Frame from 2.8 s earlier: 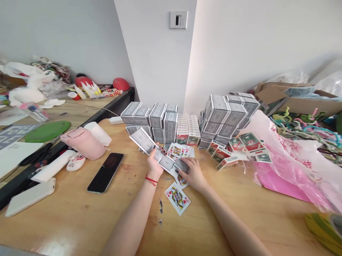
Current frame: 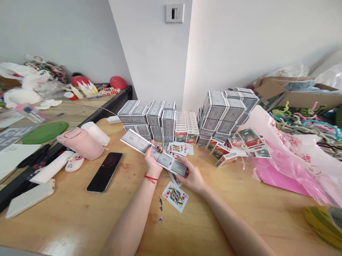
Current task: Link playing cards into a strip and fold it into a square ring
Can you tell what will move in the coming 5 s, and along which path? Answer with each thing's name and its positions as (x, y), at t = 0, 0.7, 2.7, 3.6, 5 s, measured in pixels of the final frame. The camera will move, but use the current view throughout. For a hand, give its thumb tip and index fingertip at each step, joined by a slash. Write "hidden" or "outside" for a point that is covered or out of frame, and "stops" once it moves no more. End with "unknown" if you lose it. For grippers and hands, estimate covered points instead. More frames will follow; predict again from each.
strip of linked playing cards: (152, 151) (154, 152) (167, 152) (166, 152) (186, 140)
right hand: (178, 176)/(177, 160) (179, 166)/(179, 161) (184, 172)/(179, 164) (179, 169)/(182, 159) (203, 155)/(200, 151)

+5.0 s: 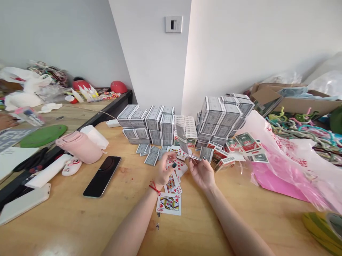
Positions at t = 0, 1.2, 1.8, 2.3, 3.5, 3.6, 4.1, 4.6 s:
strip of linked playing cards: (184, 144) (184, 159) (189, 162) (193, 159) (197, 160) stops
left hand: (174, 164)/(175, 156) (167, 161)/(167, 153) (175, 164)/(173, 162) (174, 160)/(170, 164) (157, 151)/(153, 146) (155, 151)/(152, 146) (159, 152)/(156, 147) (155, 150)/(152, 148)
right hand: (201, 159)/(199, 156) (195, 161)/(197, 159) (199, 159)/(196, 156) (202, 160)/(200, 157) (191, 163)/(196, 153) (191, 163)/(194, 154) (190, 163)/(192, 157) (190, 163)/(192, 157)

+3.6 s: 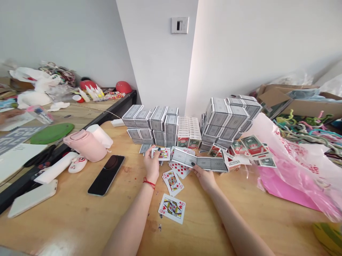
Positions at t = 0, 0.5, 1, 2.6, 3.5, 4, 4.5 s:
strip of linked playing cards: (200, 161) (199, 162) (200, 162) (202, 161) (213, 162) stops
folded face card: (161, 154) (165, 155) (163, 153) (167, 156) (174, 161) (175, 160) (177, 163)
left hand: (159, 151)/(155, 146) (163, 152)/(160, 148) (158, 151)/(156, 148) (164, 153)/(165, 151) (175, 157)/(173, 157) (176, 157)/(173, 158) (178, 158)/(176, 158)
right hand: (194, 165)/(198, 155) (194, 165)/(195, 158) (194, 165)/(195, 158) (198, 163)/(203, 155) (195, 163)/(194, 165) stops

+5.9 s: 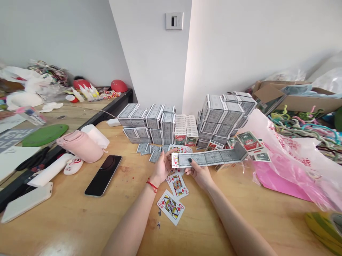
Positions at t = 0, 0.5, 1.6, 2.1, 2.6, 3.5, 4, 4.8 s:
strip of linked playing cards: (209, 159) (212, 159) (212, 166) (211, 168) (216, 165) (221, 165) (220, 166) (186, 167)
folded face card: (175, 161) (182, 164) (180, 163) hidden hidden hidden hidden hidden
folded gray-backed playing card: hidden hidden hidden hidden hidden (176, 158) (181, 162) (178, 157)
left hand: (167, 151)/(178, 150) (180, 165)/(183, 166) (180, 160)/(177, 167) (176, 159)/(175, 169) (164, 153)/(164, 154) (179, 161)/(177, 152) (183, 167)/(183, 156) (181, 165)/(185, 158)
right hand: (190, 161)/(188, 162) (188, 165)/(186, 165) (187, 164)/(184, 173) (184, 166)/(178, 178) (189, 162)/(185, 171) (195, 161)/(193, 172) (196, 160)/(193, 161) (195, 170)/(191, 168)

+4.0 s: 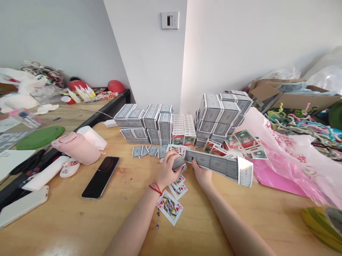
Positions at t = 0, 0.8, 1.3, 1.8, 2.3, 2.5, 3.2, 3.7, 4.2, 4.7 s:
strip of linked playing cards: (218, 164) (184, 166) (181, 172) (182, 176) (184, 175) (184, 176) (185, 180) (180, 189) (178, 186) (179, 186)
folded gray-backed playing card: (178, 162) (175, 157) (174, 157) (169, 157) (169, 156) (170, 157) (168, 158) (168, 159) stops
left hand: (181, 167)/(181, 156) (179, 165)/(183, 158) (176, 161)/(177, 152) (172, 159)/(169, 148) (172, 158)/(170, 153) (172, 159)/(170, 154) (170, 160)/(169, 156) (164, 155)/(166, 156) (161, 155)/(164, 156) (161, 154)/(162, 156)
right hand: (194, 159)/(191, 160) (193, 170)/(189, 167) (189, 171)/(186, 163) (188, 167)/(186, 171) (190, 165)/(188, 167) (190, 164)/(188, 167) (190, 164)/(187, 168) (185, 170)/(181, 165) (184, 173)/(180, 165) (185, 171)/(180, 168)

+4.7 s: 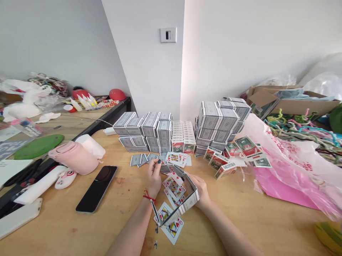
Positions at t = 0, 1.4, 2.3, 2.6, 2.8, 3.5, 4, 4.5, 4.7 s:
strip of linked playing cards: (179, 198) (180, 201) (177, 200) (177, 200) (177, 200) (178, 199) (177, 198) (176, 196) (177, 190)
left hand: (160, 163)/(162, 165) (160, 163)/(160, 161) (160, 163)/(157, 159) (160, 162)/(159, 161) (161, 163)/(160, 161) (163, 163)/(163, 162) (165, 164)/(165, 163) (167, 165)/(168, 164) (172, 166)/(171, 164)
right hand: (185, 182)/(180, 177) (185, 180)/(181, 182) (182, 184)/(181, 188) (183, 183)/(185, 190) (183, 182)/(184, 189) (182, 181)/(181, 185) (182, 181)/(180, 185) (181, 181)/(177, 180) (183, 180)/(181, 183)

